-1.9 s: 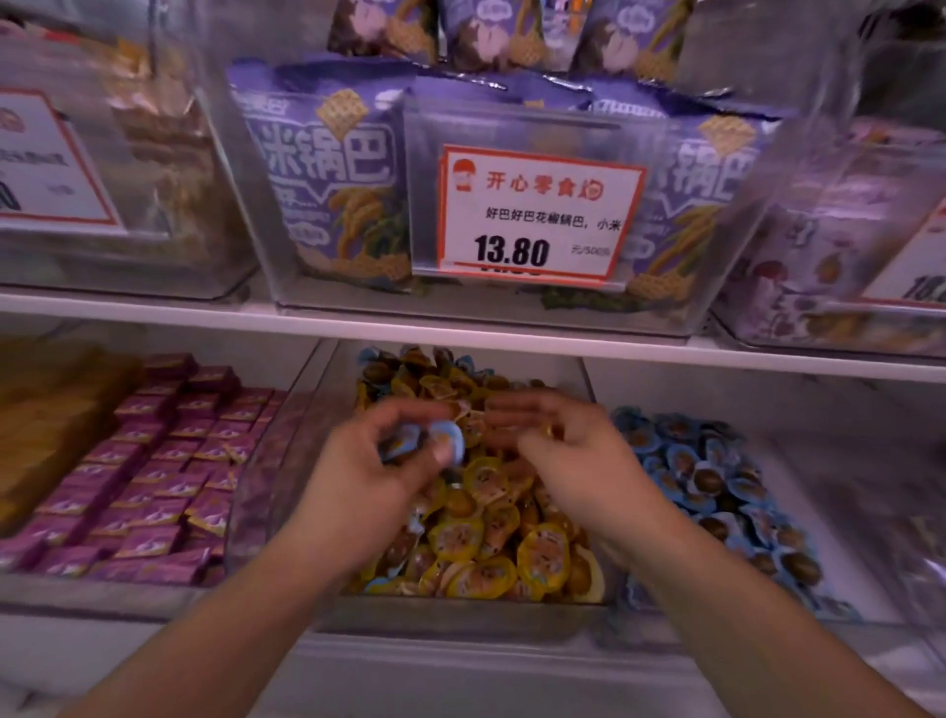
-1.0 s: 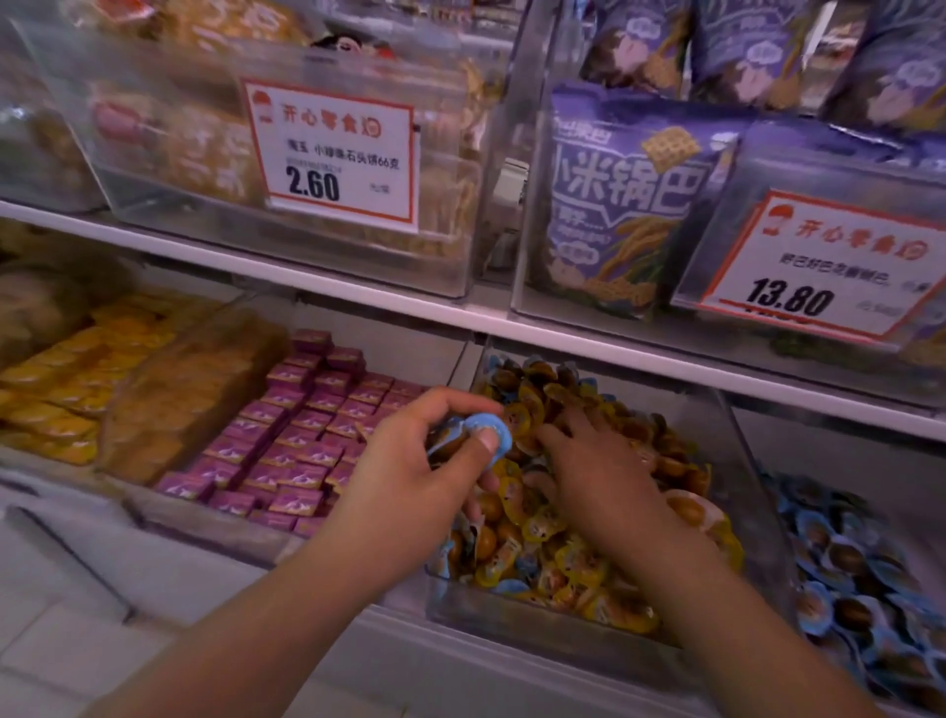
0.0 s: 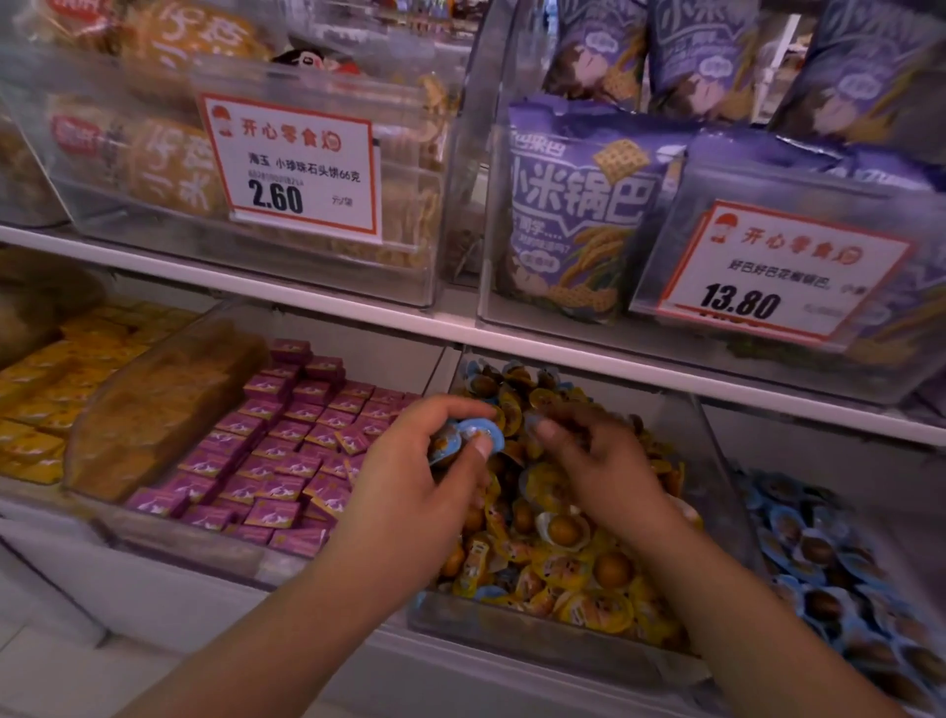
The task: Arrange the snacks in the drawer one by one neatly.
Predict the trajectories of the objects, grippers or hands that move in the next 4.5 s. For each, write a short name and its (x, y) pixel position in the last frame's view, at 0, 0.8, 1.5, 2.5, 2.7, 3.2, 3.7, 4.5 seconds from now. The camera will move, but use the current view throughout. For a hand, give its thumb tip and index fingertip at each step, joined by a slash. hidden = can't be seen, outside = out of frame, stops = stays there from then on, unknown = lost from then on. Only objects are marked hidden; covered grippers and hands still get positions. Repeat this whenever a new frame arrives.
bunch of blue egg-shaped snacks: (467, 440) (724, 499) hidden hidden hidden hidden hidden hidden
blue egg-shaped snack: (538, 429) (727, 455) hidden hidden hidden hidden hidden hidden
bunch of blue egg-shaped snacks: hidden (527, 381) (527, 381) (474, 385) (479, 391) (563, 484) (658, 437) (631, 520)
left hand: (485, 435)/(497, 419) (757, 567)/(700, 425) (527, 468)/(544, 449) (440, 467)/(456, 404) (441, 466)/(457, 406) (495, 503)/(521, 455) (549, 505)/(552, 445) (563, 493)/(565, 467)
right hand: (536, 424)/(532, 418) (714, 457)/(696, 447) (748, 422)/(732, 423) (459, 416)/(471, 396) (466, 415)/(473, 396) (541, 514)/(517, 468) (617, 438)/(613, 421) (579, 530)/(577, 490)

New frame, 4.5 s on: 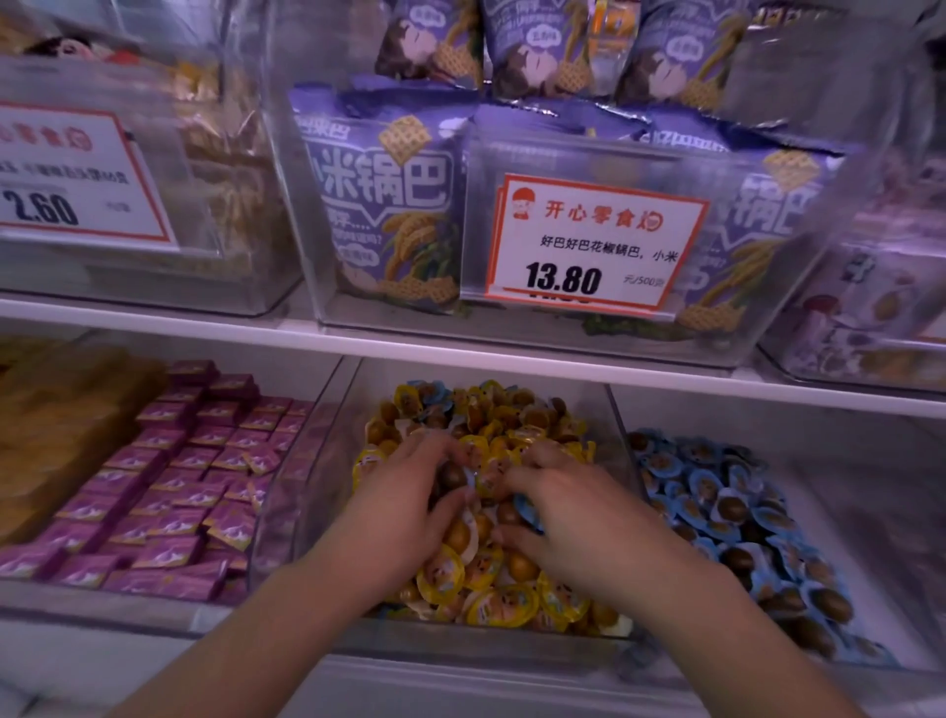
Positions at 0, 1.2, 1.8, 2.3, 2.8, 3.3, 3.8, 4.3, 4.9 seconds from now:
bunch of blue egg-shaped snacks: (526, 509) (687, 440) hidden hidden hidden hidden hidden hidden hidden
blue egg-shaped snack: hidden hidden hidden (428, 410) (440, 411) (484, 435) (524, 482) hidden hidden
blue egg-shaped snack: hidden hidden hidden hidden hidden hidden (467, 570) (501, 494) hidden
left hand: (472, 488)/(471, 462) (477, 449)/(492, 414) (426, 522)/(453, 479) (327, 454)/(355, 426) (333, 456)/(355, 424) (448, 491)/(469, 461) (511, 605)/(491, 556) (533, 483)/(529, 401) (525, 505)/(518, 456)
right hand: (486, 524)/(486, 483) (654, 421)/(655, 414) (626, 425)/(606, 427) (434, 432)/(419, 391) (413, 430)/(412, 416) (470, 449)/(470, 428) (510, 482)/(500, 475) (510, 446)/(479, 440) (670, 451)/(683, 432)

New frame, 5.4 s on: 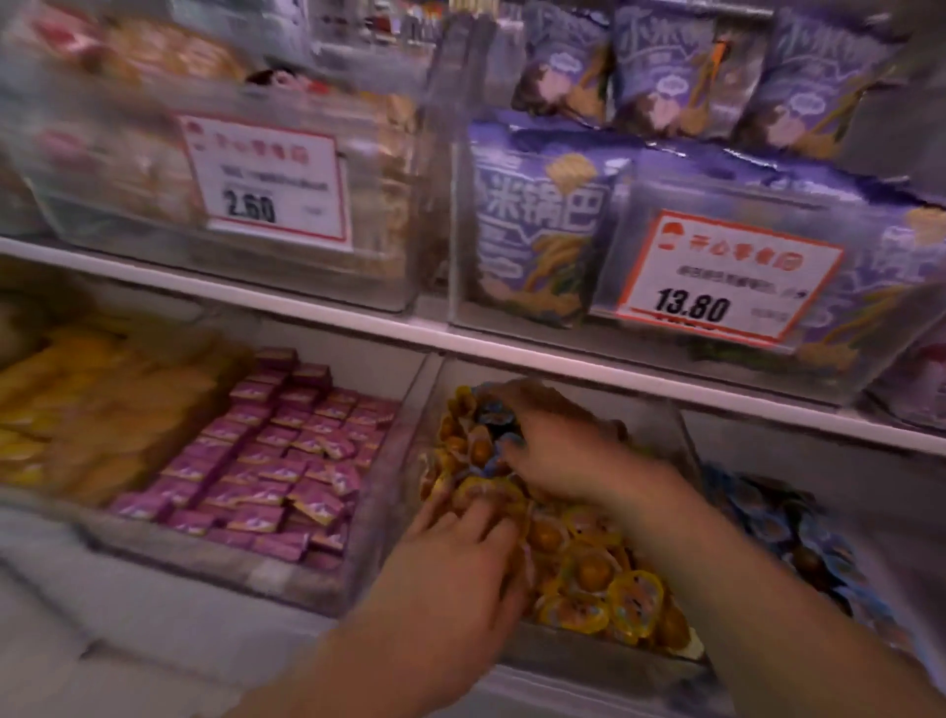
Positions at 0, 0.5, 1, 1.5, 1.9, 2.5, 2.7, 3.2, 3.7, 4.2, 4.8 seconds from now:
bunch of blue egg-shaped snacks: (497, 419) (514, 429) (553, 448) (585, 464) (573, 488) (583, 478) (588, 467) (571, 468) (664, 474) hidden hidden
blue egg-shaped snack: hidden hidden hidden hidden hidden (536, 464) (547, 430) (564, 478) (725, 523) hidden hidden
left hand: (534, 559)/(529, 526) (514, 551)/(503, 510) (510, 522)/(525, 483) (517, 467)/(522, 427) (534, 481)/(532, 451) (575, 480)/(558, 458) (567, 435)/(555, 429) (571, 472)/(578, 434) (619, 490)/(630, 427) (660, 606)/(650, 509) (527, 530)/(503, 516)
right hand: (493, 441)/(478, 400) (479, 472)/(468, 425) (525, 440)/(516, 420) (594, 454)/(586, 431) (578, 479)/(573, 457) (582, 476)/(579, 446) (589, 454)/(586, 433) (590, 418)/(533, 426) (673, 455)/(676, 440) (855, 524)/(849, 545) (538, 441)/(533, 432)

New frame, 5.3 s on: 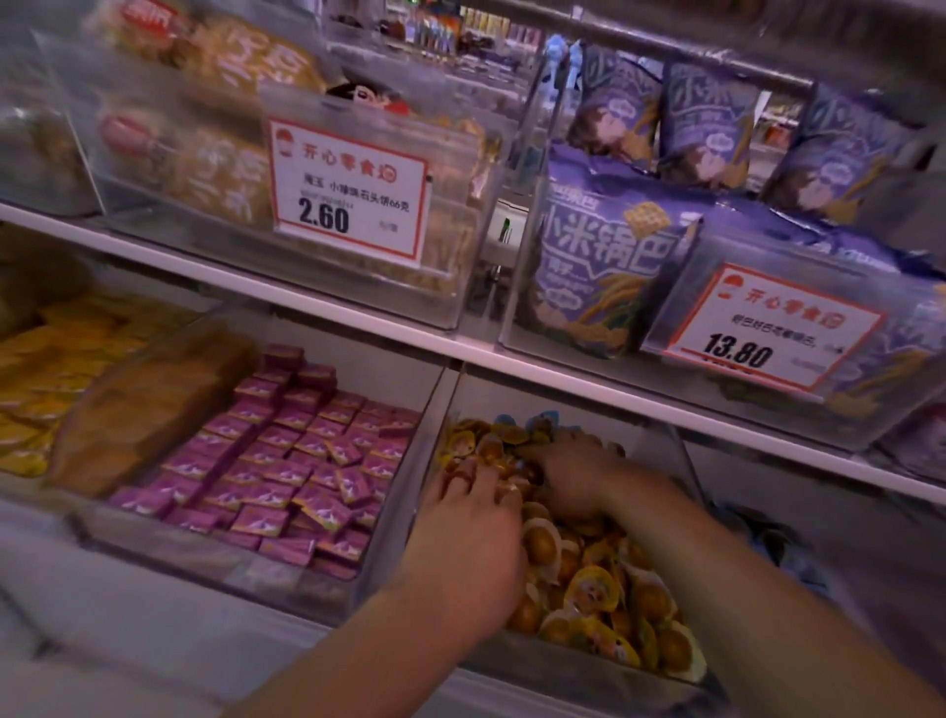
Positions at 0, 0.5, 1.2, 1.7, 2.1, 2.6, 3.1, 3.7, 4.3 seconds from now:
bunch of blue egg-shaped snacks: hidden hidden (562, 496) (507, 478) (537, 504) (530, 476) (529, 461) (776, 525) hidden
left hand: (515, 537)/(508, 494) (527, 483)/(550, 458) (532, 498)/(534, 461) (510, 455)/(527, 453) (520, 479)/(537, 447) (543, 479)/(533, 459) (540, 446)/(546, 446) (631, 503)/(635, 475) (619, 552)/(596, 542)
right hand: (515, 495)/(505, 458) (558, 449)/(560, 441) (553, 504)/(560, 471) (552, 483)/(556, 443) (540, 461)/(525, 411) (556, 422)/(547, 415) (605, 459)/(569, 477) (771, 486)/(755, 481) (693, 472)/(670, 445)

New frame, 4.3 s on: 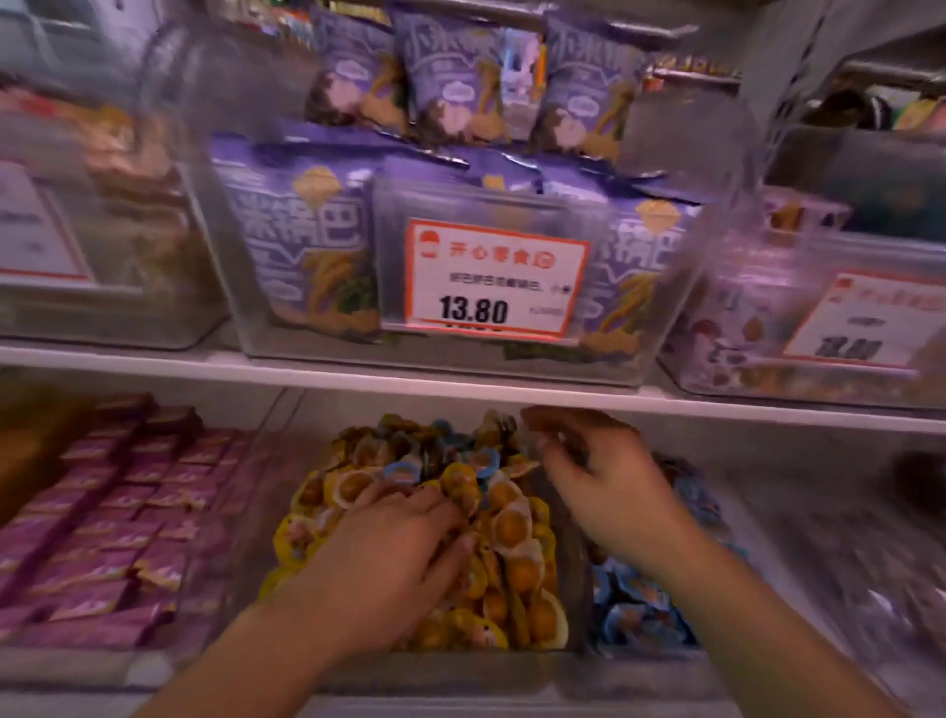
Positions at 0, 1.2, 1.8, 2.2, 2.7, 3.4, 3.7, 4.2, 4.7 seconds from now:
bunch of blue egg-shaped snacks: (476, 460) (438, 443) (563, 461) hidden hidden hidden hidden hidden hidden
blue egg-shaped snack: hidden hidden hidden hidden hidden hidden hidden (387, 441) (362, 485)
left hand: (474, 535)/(468, 527) (377, 452)/(392, 421) (470, 533)/(479, 466) (498, 545)/(497, 485) (413, 505)/(407, 489) (520, 501)/(512, 488) (518, 515)/(531, 483) (403, 438)/(402, 432) (385, 493)/(379, 463)
right hand: (538, 435)/(515, 413) (443, 427)/(438, 420) (535, 458)/(528, 454) (636, 448)/(631, 438) (533, 470)/(513, 436) (541, 469)/(513, 444) (542, 464)/(517, 444) (533, 468)/(516, 441) (372, 573)/(361, 514)

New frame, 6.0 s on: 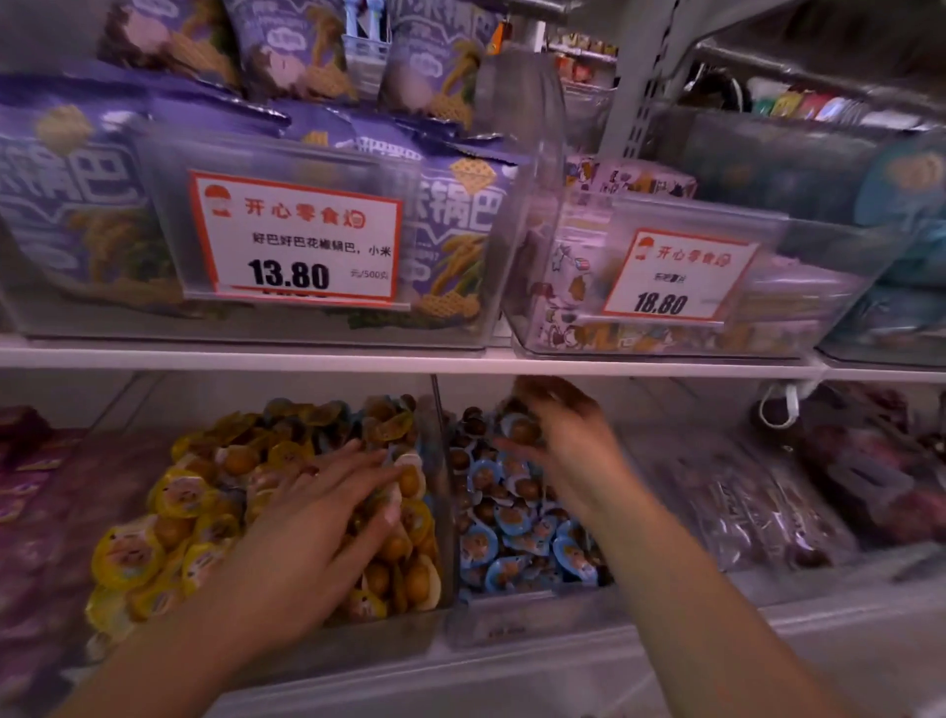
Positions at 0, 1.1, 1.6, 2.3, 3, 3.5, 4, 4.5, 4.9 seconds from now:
bunch of blue egg-shaped snacks: hidden hidden hidden (281, 465) (230, 460) (237, 454) (225, 452) (370, 430) hidden
yellow egg-shaped snack: hidden hidden hidden (243, 433) (200, 463) (201, 466) hidden hidden hidden
blue egg-shaped snack: hidden hidden hidden hidden (341, 511) (340, 473) (324, 472) hidden hidden
left hand: (396, 504)/(412, 463) (395, 471)/(405, 405) (428, 531)/(427, 473) (285, 452)/(286, 431) (242, 466)/(236, 410) (252, 467)/(237, 411) (239, 452)/(237, 416) (374, 468)/(354, 387) (389, 513)/(416, 485)
right hand: (520, 388)/(514, 377) (426, 444)/(406, 412) (423, 452)/(410, 414) (387, 438)/(379, 401) (330, 512)/(322, 466) (323, 474)/(316, 455) (307, 472)/(292, 449) (352, 420)/(338, 417) (553, 411)/(567, 395)

